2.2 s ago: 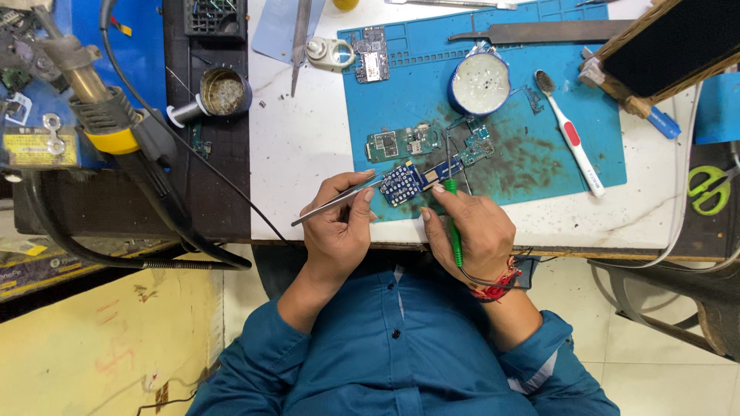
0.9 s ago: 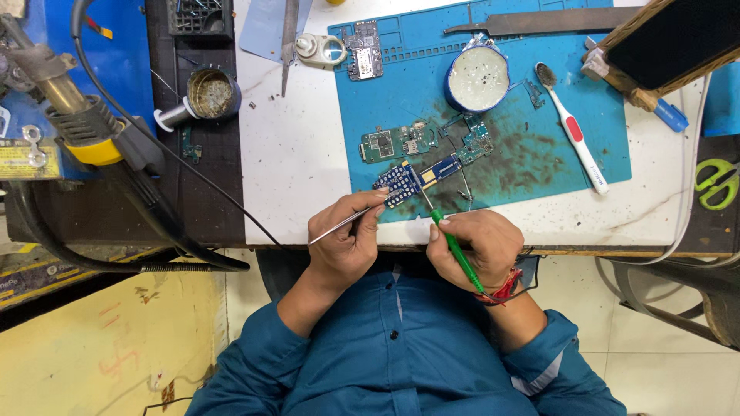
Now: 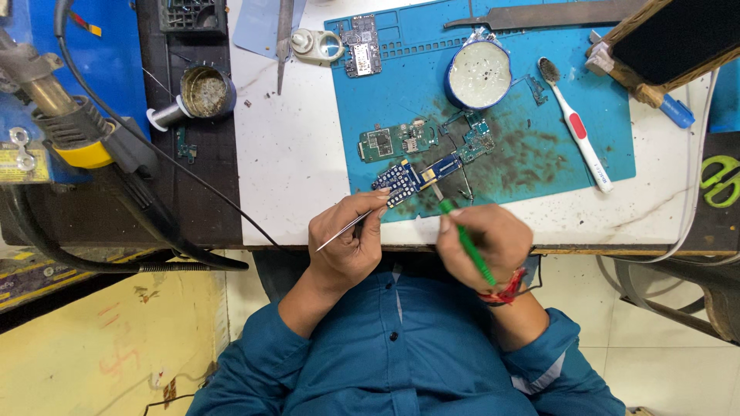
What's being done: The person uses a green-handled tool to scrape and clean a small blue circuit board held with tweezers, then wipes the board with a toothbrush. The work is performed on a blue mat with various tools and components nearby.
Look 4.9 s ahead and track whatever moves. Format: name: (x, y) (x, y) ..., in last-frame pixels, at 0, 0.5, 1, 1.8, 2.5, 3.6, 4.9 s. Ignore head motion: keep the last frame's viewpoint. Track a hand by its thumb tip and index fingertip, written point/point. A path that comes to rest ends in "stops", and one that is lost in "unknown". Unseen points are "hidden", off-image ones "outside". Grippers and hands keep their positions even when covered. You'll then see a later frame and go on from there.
green-handled soldering tool: (460, 233) (457, 209) (457, 208) (454, 205) (455, 205) (450, 245) (447, 244)
metal tweezers: (356, 221) (339, 207) (339, 192) (346, 178) (345, 177) (348, 183) (348, 184)
left hand: (383, 205)/(383, 199) (371, 195)/(369, 185) (374, 181)/(373, 167) (377, 164)/(378, 152) (376, 164)/(377, 153) (381, 176)/(382, 173) (382, 177)/(382, 172)
right hand: (445, 215)/(456, 211) (441, 196)/(451, 188) (441, 196)/(451, 190) (441, 195)/(450, 189) (441, 197)/(449, 191) (436, 227)/(445, 227) (434, 228)/(442, 228)

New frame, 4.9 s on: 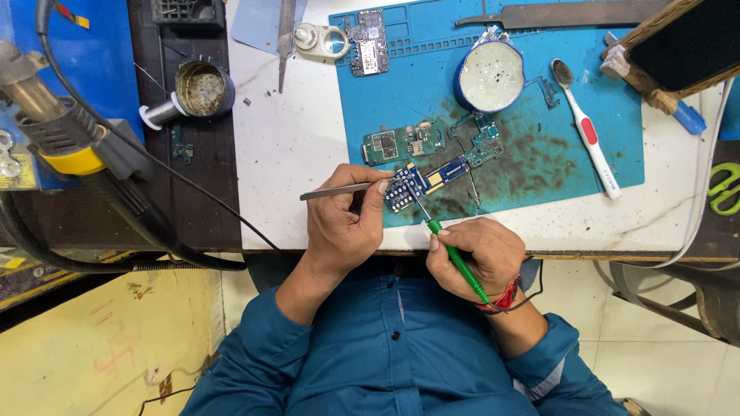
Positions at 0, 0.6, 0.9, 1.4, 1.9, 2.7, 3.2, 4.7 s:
green-handled soldering tool: (451, 251) (459, 258) (458, 237) (479, 267) outside hidden hidden hidden
metal tweezers: (349, 188) (353, 191) (351, 185) (350, 196) (344, 205) (341, 202) (327, 201) (357, 138)
white and red toothbrush: (586, 129) (586, 129) (586, 129) (586, 129) (586, 129) (586, 129) (586, 129) (469, 214)
left hand: (384, 181)/(384, 177) (379, 188)/(383, 182) (375, 190)/(373, 194) (382, 194)/(385, 192) (380, 199)/(378, 192) (382, 192)/(377, 185) (364, 187)/(370, 184) (406, 222)/(385, 181)
right hand: (437, 234)/(446, 235) (440, 242)/(449, 235) (442, 236)/(453, 230) (469, 264)/(484, 260) outside unknown

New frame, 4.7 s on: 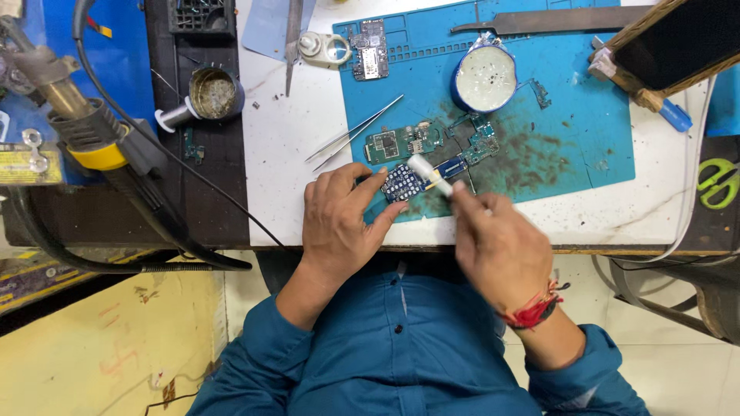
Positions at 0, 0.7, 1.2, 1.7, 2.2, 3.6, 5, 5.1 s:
blue circuit board: (419, 179) (421, 183) (420, 198) (425, 194) (448, 183) (417, 179) (431, 195) (431, 195)
white and red toothbrush: (465, 201) (467, 222) (441, 185) (502, 212) (482, 210) (479, 197) (394, 283) (399, 296)
left hand: (404, 209)/(384, 170) (408, 216)/(383, 185) (416, 241)/(393, 228) (433, 219)/(418, 174) (420, 208)/(413, 183) (400, 202)/(389, 183) (415, 374)/(368, 242) (406, 378)/(341, 253)
right hand: (452, 219)/(447, 189) (462, 230)/(458, 209) (446, 192)/(444, 170) (502, 219)/(500, 203) (498, 221)/(495, 211) (474, 217)/(473, 199) (414, 296)/(396, 270) (411, 305)/(390, 282)

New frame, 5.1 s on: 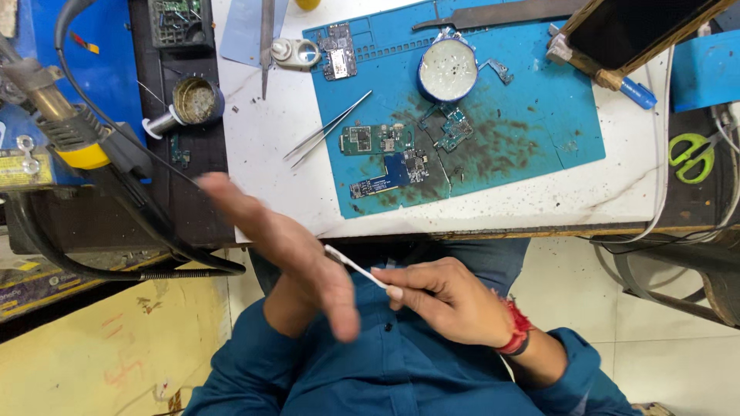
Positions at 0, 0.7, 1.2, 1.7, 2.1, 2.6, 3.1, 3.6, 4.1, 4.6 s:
white and red toothbrush: (382, 285) (493, 183) (523, 138) stops
hot air gun with yellow collar: (82, 151) (82, 151) (82, 151) (82, 151) (82, 151) (82, 157) (72, 139) (96, 202) (301, 165) (374, 179)
left hand: (380, 352)/(304, 224) (374, 209)/(347, 165) (393, 211)/(383, 156) (388, 199)/(380, 162) (267, 237)/(244, 229) (172, 236)/(156, 233) (151, 239)/(145, 227) (192, 284)/(175, 256) (294, 267)/(258, 244) (376, 314)/(360, 281)
right hand: (392, 292)/(371, 271) (485, 201)/(487, 184) (399, 184)/(415, 146) (433, 170)/(441, 156) (425, 180)/(440, 189) (410, 188)/(425, 192) (367, 205)/(381, 174) (381, 200)/(396, 173) (356, 242)/(341, 238) (348, 227)/(333, 205)

